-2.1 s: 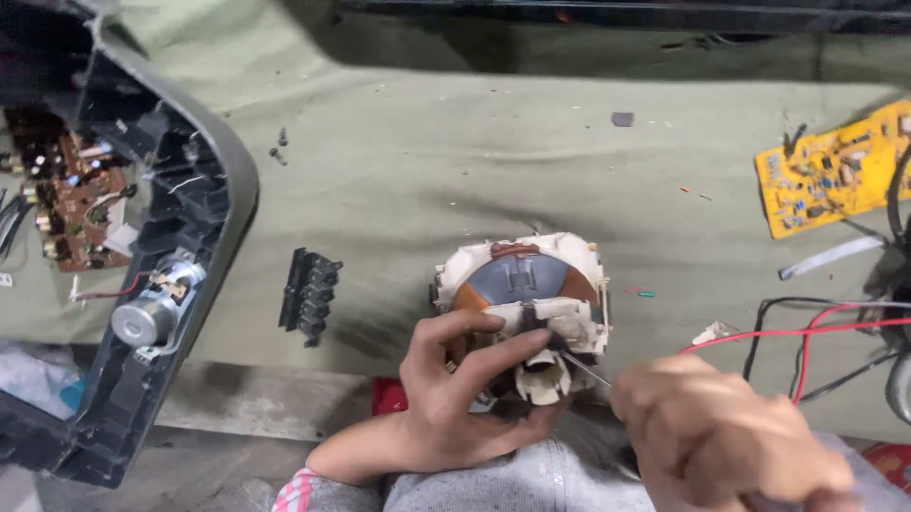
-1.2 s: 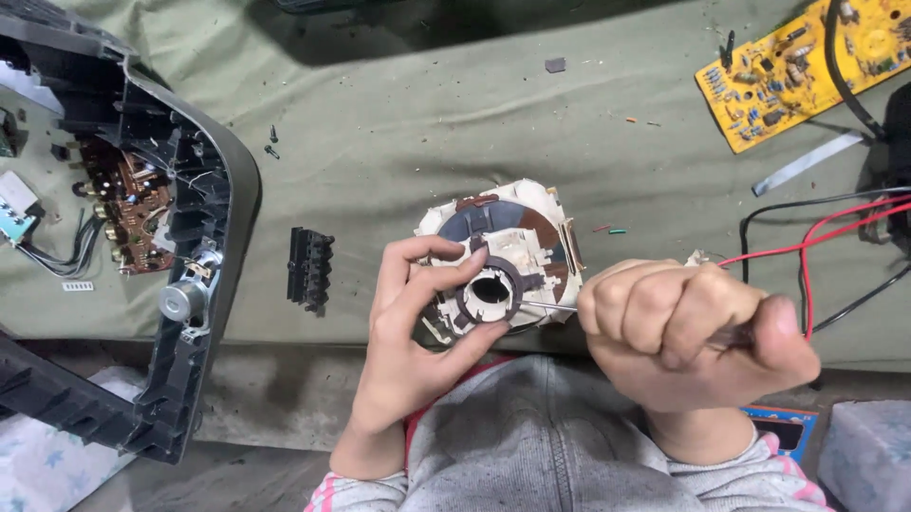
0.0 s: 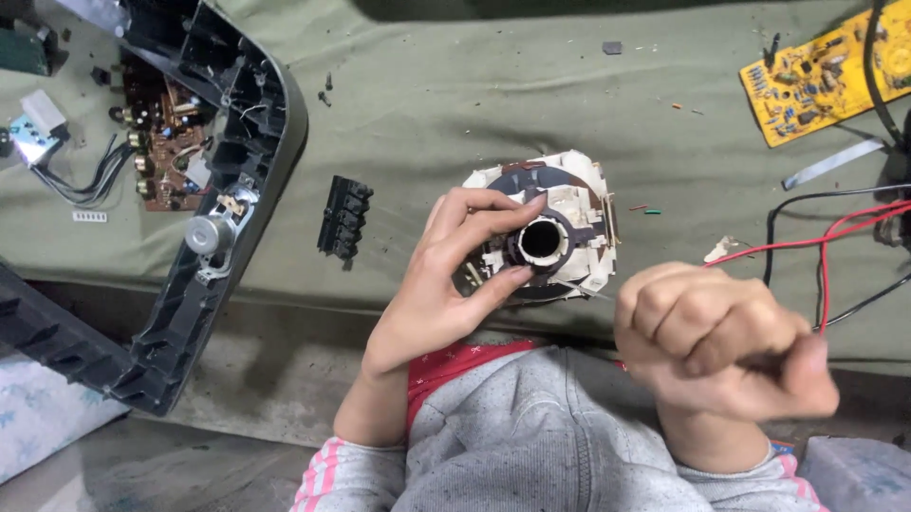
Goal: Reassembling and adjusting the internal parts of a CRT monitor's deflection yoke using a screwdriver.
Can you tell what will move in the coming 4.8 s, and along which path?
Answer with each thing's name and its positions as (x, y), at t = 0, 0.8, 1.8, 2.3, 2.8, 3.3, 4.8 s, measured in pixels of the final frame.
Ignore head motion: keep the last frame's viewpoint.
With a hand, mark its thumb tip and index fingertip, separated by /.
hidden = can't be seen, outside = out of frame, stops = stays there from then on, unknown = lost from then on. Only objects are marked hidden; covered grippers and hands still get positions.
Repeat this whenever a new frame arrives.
CRT deflection yoke with copper coils: (541, 230) (519, 235) (501, 242) (493, 241) (489, 243) (494, 242) (486, 240)
clear-handled screwdriver: (612, 299) (525, 281) (553, 317) (535, 340) (515, 323) (473, 300) (573, 336)
left hand: (530, 270)/(536, 206) (523, 272)/(530, 207) (507, 271)/(523, 215) (507, 272)/(520, 216) (505, 274)/(517, 219) (509, 272)/(521, 215) (500, 269)/(517, 215)
right hand: (809, 351)/(699, 371) (641, 328)/(624, 356) (653, 451)/(603, 416) (506, 421)/(556, 440) (539, 457)/(544, 422) (511, 410)/(546, 397) (550, 364)/(602, 428)

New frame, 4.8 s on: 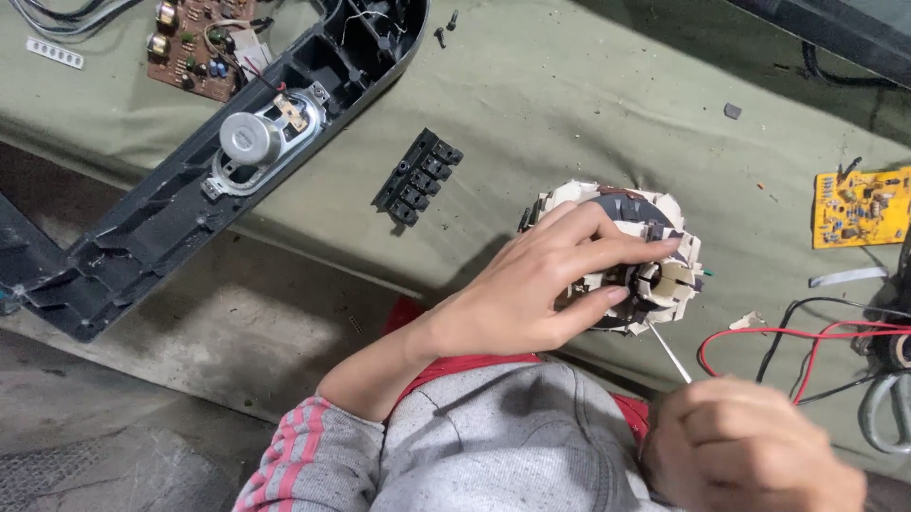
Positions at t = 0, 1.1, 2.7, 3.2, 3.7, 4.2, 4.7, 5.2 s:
CRT deflection yoke with copper coils: (618, 259) (587, 242) (595, 238) (591, 240) (580, 238) (583, 235) (610, 242) (650, 248)
clear-handled screwdriver: (688, 380) (665, 267) (619, 217) (730, 270) (712, 292) (690, 241) (690, 219) (763, 279)
left hand: (622, 291)/(671, 247) (599, 338)/(633, 305) (596, 319)/(631, 299) (595, 319)/(602, 309) (592, 314)/(612, 304) (596, 309)/(621, 298) (614, 321)/(645, 311) (677, 335)/(682, 240)
right hand: (654, 400)/(706, 476) (706, 301)/(759, 296) (687, 47)/(692, 179) (841, 298)/(840, 317) (795, 361)/(780, 367) (746, 198)/(794, 239) (813, 143)/(804, 225) (809, 331)/(865, 359)

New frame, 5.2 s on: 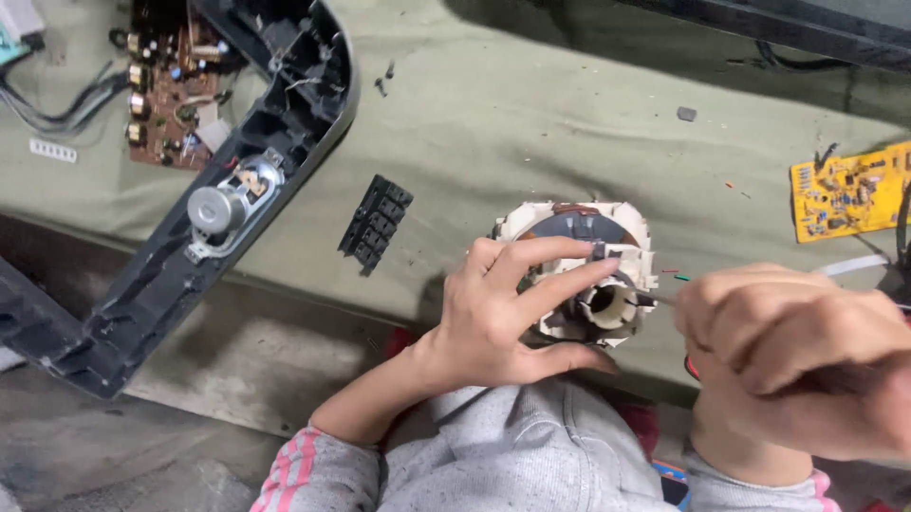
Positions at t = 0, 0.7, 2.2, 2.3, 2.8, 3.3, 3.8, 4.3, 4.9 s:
CRT deflection yoke with copper coils: (581, 273) (556, 276) (611, 299) (617, 294) (603, 289) (597, 286) (572, 286) (604, 296) (614, 299)
clear-handled screwdriver: (675, 303) hidden outside outside hidden hidden hidden (790, 429) (860, 409)
left hand: (617, 357)/(606, 264) (577, 310)/(569, 292) (606, 328)/(613, 271) (609, 329)/(613, 273) (604, 331)/(612, 274) (614, 334)/(610, 278) (591, 331)/(587, 289) (604, 332)/(609, 276) (609, 339)/(611, 276)
right hand: (715, 355)/(777, 380) (704, 257)/(661, 310) outside outside/(886, 388) (872, 338)/(756, 389) (824, 336)/(737, 392) (740, 290)/(704, 352) (896, 422)/(743, 433) (824, 409)/(807, 435)

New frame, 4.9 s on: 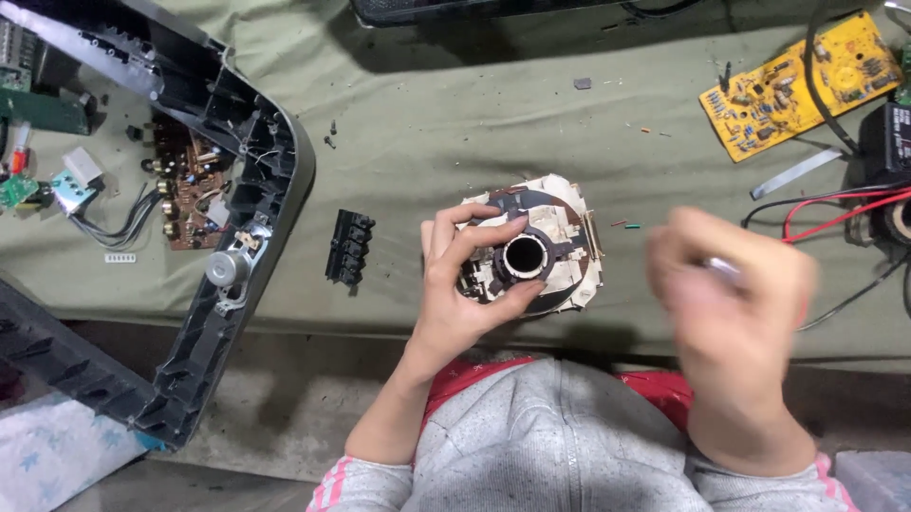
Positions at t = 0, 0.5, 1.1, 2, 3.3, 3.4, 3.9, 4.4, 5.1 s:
CRT deflection yoke with copper coils: (530, 247) (515, 255) (508, 265) (496, 274) (500, 264) (502, 263) (515, 258) (535, 250) (556, 243)
clear-handled screwdriver: (712, 267) (606, 285) (600, 350) (631, 302) (596, 309) (594, 309) (593, 307) (715, 311) (648, 309)
cream plastic ring: hidden hidden (405, 320) (545, 262) (520, 261) (524, 261) (525, 263) (525, 262) (533, 258)
left hand: (537, 284)/(520, 228) (501, 274)/(506, 228) (412, 325)/(388, 269) (487, 295)/(478, 241) (494, 283)/(491, 253) (494, 283)/(497, 248) (510, 285)/(515, 233) (535, 293)/(522, 230) (546, 278)/(529, 223)
right hand: (671, 274)/(691, 309) (549, 270)/(540, 227) (555, 319)/(582, 253) (575, 271)/(572, 271) (546, 283)/(548, 241) (542, 291)/(554, 238) (547, 286)/(559, 239) (713, 294)/(648, 273) (642, 315)/(648, 307)

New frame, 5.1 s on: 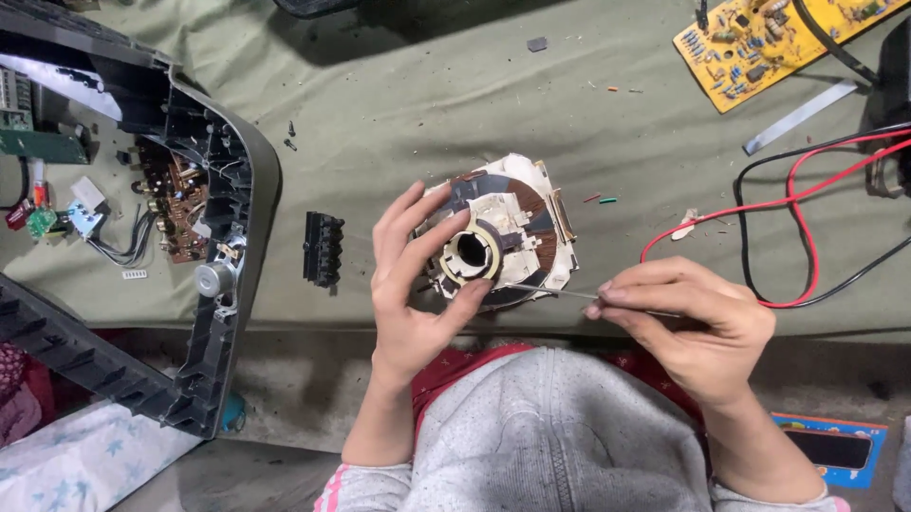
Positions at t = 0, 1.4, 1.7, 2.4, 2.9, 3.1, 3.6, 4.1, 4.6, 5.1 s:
CRT deflection yoke with copper coils: (495, 236) (460, 233) (452, 232) (447, 221) (429, 219) (425, 223) (412, 235) (415, 251) (425, 251) (422, 248)
clear-handled screwdriver: (609, 299) (591, 295) (585, 290) (541, 275) (550, 289) (626, 285) (589, 264) (575, 345) (520, 367) (522, 354)
cream plastic ring: (471, 255) (459, 251) (456, 251) (457, 251) (448, 247) (445, 252) (439, 255) (435, 258) (443, 260) (444, 260)
left hand: (486, 276)/(464, 217) (477, 274)/(449, 217) (482, 272)/(449, 214) (483, 275)/(440, 213) (469, 266)/(431, 222) (474, 262)/(424, 221) (460, 276)/(422, 227) (448, 287)/(421, 223) (452, 291)/(422, 241) (450, 293)/(428, 236)
right hand: (603, 305)/(608, 296) (588, 296)/(580, 278) (586, 293)/(578, 275) (571, 287)/(542, 269) (568, 320)/(558, 279) (672, 333)/(621, 274) (587, 278)/(605, 260) (587, 388)/(580, 349) (520, 405)/(516, 362) (529, 390)/(526, 358)

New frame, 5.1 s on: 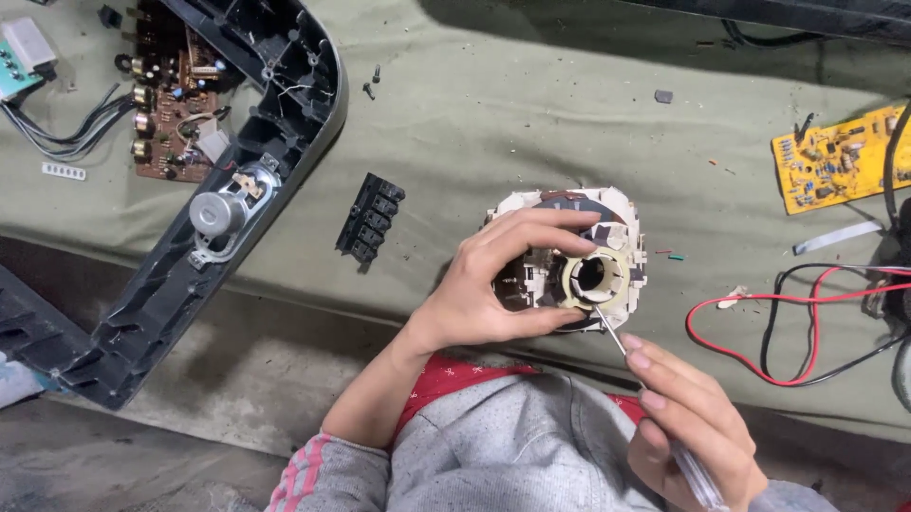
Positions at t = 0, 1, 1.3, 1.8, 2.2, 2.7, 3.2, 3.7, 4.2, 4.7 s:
CRT deflection yoke with copper coils: (567, 260) (568, 253) (574, 248) (586, 240) (587, 243) (569, 247) (566, 248) (565, 254) (560, 256) (588, 255)
clear-handled screwdriver: (646, 393) (659, 369) (677, 349) (629, 361) (588, 362) (652, 358) (617, 376) (582, 370) (571, 372) (623, 379)
left hand: (583, 314)/(586, 251) (578, 307)/(583, 251) (579, 304)/(580, 246) (577, 294)/(575, 247) (574, 294)/(577, 249) (571, 295)/(577, 245) (568, 295)/(574, 245) (566, 298)/(574, 247) (564, 300)/(574, 246) (583, 306)/(596, 250)
right hand: (653, 432)/(648, 398) (677, 398)/(657, 369) (692, 357)/(668, 345) (637, 407)/(629, 370) (575, 410)/(591, 389) (664, 387)/(646, 369) (606, 399)/(608, 371) (569, 408)/(576, 375) (551, 397)/(557, 374) (617, 409)/(606, 380)

